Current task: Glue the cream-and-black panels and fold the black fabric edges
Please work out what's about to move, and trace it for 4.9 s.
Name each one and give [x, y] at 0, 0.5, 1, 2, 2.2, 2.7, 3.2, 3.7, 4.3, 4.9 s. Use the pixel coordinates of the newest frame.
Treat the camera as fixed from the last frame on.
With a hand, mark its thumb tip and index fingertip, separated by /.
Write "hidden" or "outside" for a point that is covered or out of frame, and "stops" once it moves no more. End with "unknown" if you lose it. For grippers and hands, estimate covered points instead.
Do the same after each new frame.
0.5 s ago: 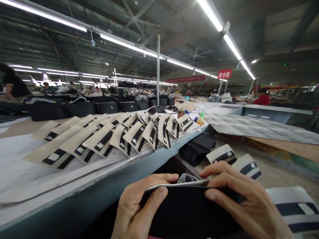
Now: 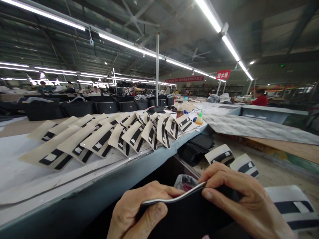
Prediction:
cream panel with black fabric backing: [189, 216] [193, 215] [195, 200] [185, 184] [190, 194] [200, 204] [205, 206] [199, 199] [192, 192] [210, 202]
left hand: [169, 203]/[181, 204] [171, 201]/[181, 208] [177, 188]/[184, 189] [169, 176]/[172, 187] [174, 186]/[174, 201] [181, 215]/[200, 224] [186, 220]/[200, 231] [190, 192]/[195, 194] [183, 177]/[183, 187] [191, 212]/[183, 224]
right hand: [201, 187]/[208, 198] [198, 180]/[204, 192] [192, 178]/[199, 187] [199, 180]/[202, 184] [200, 176]/[205, 180] [199, 185]/[204, 187] [196, 184]/[200, 187] [194, 172]/[193, 173] [197, 181]/[187, 165] [209, 172]/[213, 182]

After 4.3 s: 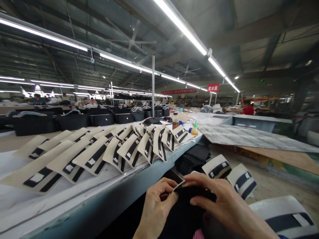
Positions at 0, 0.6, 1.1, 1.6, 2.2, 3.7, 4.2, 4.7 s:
cream panel with black fabric backing: [189, 209] [206, 218] [209, 222] [205, 221] [202, 219] [215, 228] [210, 224] [207, 213]
left hand: [180, 193]/[180, 203] [188, 231]/outside [192, 237]/outside [188, 227]/outside [186, 221]/[184, 237] unknown
right hand: [194, 196]/[183, 179] [203, 186]/[208, 196] [204, 188]/[210, 200] [203, 187]/[208, 198] [197, 183]/[202, 195] [204, 206]/[216, 225] [204, 208]/[213, 220] [199, 208]/[200, 197]

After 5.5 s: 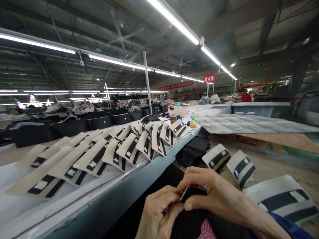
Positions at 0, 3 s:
left hand: [182, 202]/[187, 214] [163, 195]/[168, 199]
right hand: [182, 199]/[180, 195] [192, 151]/[193, 148]

